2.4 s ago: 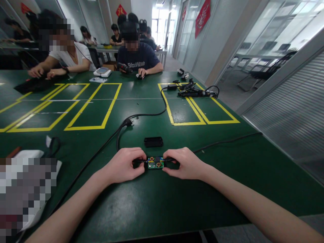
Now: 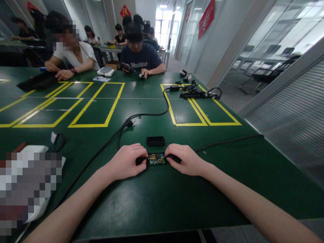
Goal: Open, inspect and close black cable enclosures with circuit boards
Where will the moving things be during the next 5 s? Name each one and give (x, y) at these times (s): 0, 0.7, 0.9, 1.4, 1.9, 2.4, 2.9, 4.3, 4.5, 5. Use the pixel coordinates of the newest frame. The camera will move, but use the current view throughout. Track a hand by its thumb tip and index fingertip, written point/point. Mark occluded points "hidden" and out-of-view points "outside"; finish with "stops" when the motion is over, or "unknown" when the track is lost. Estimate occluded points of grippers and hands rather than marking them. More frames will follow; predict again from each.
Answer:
black enclosure cover: (156, 141) (156, 141) (156, 141) (156, 141) (156, 146) (157, 150) (158, 154) (159, 157) (160, 156) (160, 159)
left hand: (143, 161)/(145, 162) (146, 158)/(146, 164) (147, 159)/(145, 165) (151, 164)/(154, 149) (151, 169)/(153, 155) (150, 167)/(156, 156) (149, 167)/(149, 158) (151, 166)/(153, 160) (149, 165)/(153, 159) (151, 163)/(152, 162)
right hand: (169, 159)/(167, 160) (168, 157)/(167, 160) (167, 156)/(168, 161) (166, 152)/(161, 142) (166, 154)/(162, 154) (167, 151)/(161, 148) (168, 153)/(162, 147) (166, 166)/(160, 157) (167, 164)/(159, 154) (160, 164)/(159, 159)

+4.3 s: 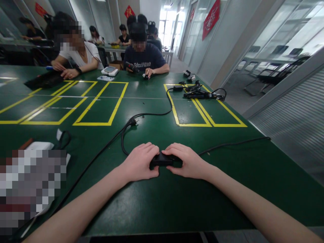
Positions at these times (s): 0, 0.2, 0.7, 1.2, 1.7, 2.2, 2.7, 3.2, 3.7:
black enclosure cover: (163, 157) (163, 156) (163, 159) (165, 158) (174, 158) (171, 154) (166, 155) stops
black enclosure base: (163, 163) (163, 161) (163, 163) (165, 162) (174, 162) (171, 161) (166, 159) stops
left hand: (154, 166)/(156, 160) (152, 165)/(156, 159) (153, 163)/(155, 162) (158, 164)/(158, 160) (163, 164)/(163, 152) (164, 165)/(161, 151) (161, 161)/(157, 158) (163, 160)/(159, 154) (162, 158)/(161, 150)
right hand: (169, 166)/(163, 157) (170, 164)/(162, 154) (163, 164)/(162, 159) (163, 165)/(164, 159) (173, 169)/(169, 158) (174, 161)/(165, 150) (171, 158)/(162, 148) (168, 162)/(163, 149) (166, 164)/(156, 148)

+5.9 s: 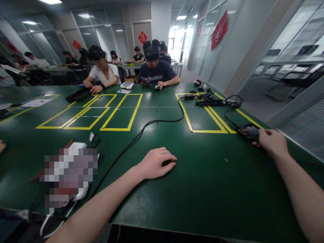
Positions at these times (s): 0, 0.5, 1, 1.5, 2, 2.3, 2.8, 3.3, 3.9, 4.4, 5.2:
circuit board with black power cable: (245, 132) (229, 143) (209, 156) (183, 173) (182, 163) (180, 166) (181, 166) (176, 159) (175, 160) (176, 170) (178, 163)
black enclosure cover: (253, 132) (233, 139) (209, 149) (178, 161) (179, 153) (177, 150) (176, 150) stops
black enclosure base: (244, 136) (230, 147) (211, 162) (184, 182) (182, 180) (182, 180) (182, 180) (182, 180) (182, 180) (182, 180) (179, 167)
left hand: (174, 164)/(177, 163) (175, 164)/(176, 164) (174, 164)/(176, 164) (181, 173)/(173, 168) (178, 176)/(180, 159) (178, 180)/(179, 150) (177, 175)/(179, 150) (172, 165)/(176, 150) (164, 158)/(164, 159) (164, 171)/(163, 171) (169, 162)/(167, 165)

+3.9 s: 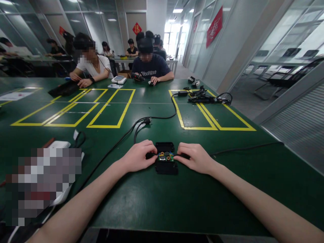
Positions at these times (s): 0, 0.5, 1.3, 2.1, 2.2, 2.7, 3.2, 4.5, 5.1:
circuit board with black power cable: (166, 157) (166, 168) (169, 161) (168, 160) (168, 160) (169, 160) (169, 160) (169, 160) hidden
black enclosure cover: (165, 146) (165, 146) (165, 146) (165, 146) (165, 146) (165, 146) (167, 148) (168, 147) (168, 157)
left hand: (155, 156)/(155, 157) (154, 170)/(153, 170) (159, 160)/(157, 163) (156, 159)/(159, 161) (156, 159)/(158, 159) (155, 161)/(156, 162) (161, 165)/(159, 162) (160, 165)/(162, 141) (161, 168)/(163, 158)
right hand: (174, 156)/(180, 159) (175, 166)/(182, 168) (179, 159)/(182, 162) (177, 155)/(184, 160) (177, 156)/(184, 160) (178, 154)/(175, 148) (177, 153)/(170, 153) (176, 151)/(172, 147) (175, 161)/(171, 157)

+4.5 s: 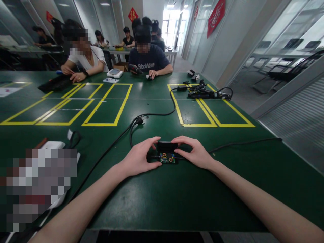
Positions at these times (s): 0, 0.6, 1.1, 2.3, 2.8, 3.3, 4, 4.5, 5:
black enclosure cover: (167, 146) (167, 156) (168, 155) (165, 156) (166, 155) (166, 153) (170, 154) (222, 110) (228, 120)
black enclosure base: (168, 162) (167, 162) (168, 159) (165, 160) (165, 159) (165, 156) (169, 158) (222, 113) (227, 124)
left hand: (159, 164)/(161, 140) (160, 167)/(162, 157) (163, 160)/(161, 155) (162, 162)/(159, 156) (161, 163)/(159, 154) (160, 158)/(161, 147) (164, 159)/(163, 151) (162, 163)/(170, 155) (162, 163)/(167, 160)
right hand: (175, 150)/(171, 145) (174, 160)/(170, 155) (167, 162)/(165, 154) (163, 165)/(163, 154) (164, 162)/(165, 153) (163, 159)/(164, 150) (171, 164)/(167, 155) (227, 112)/(227, 114) (222, 124)/(226, 121)

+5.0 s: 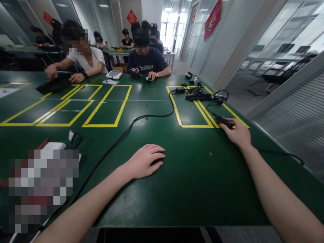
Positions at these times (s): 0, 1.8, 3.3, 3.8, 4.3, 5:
circuit board with black power cable: hidden (225, 124) (168, 158) (166, 155) (165, 155) (163, 146)
black enclosure cover: (225, 122) hidden (163, 143) stops
black enclosure base: (224, 125) (218, 126) (168, 175) (168, 175) (164, 165) (165, 161)
left hand: (162, 163)/(167, 159) (164, 165)/(167, 160) (165, 171)/(167, 154) (160, 158)/(162, 152) (158, 155)/(159, 152) (155, 146)/(156, 146)
right hand: (220, 125)/(223, 122) (219, 127)/(222, 124) (168, 162)/(164, 154) (174, 166)/(165, 148) (169, 160)/(164, 152) (175, 147)/(171, 146)

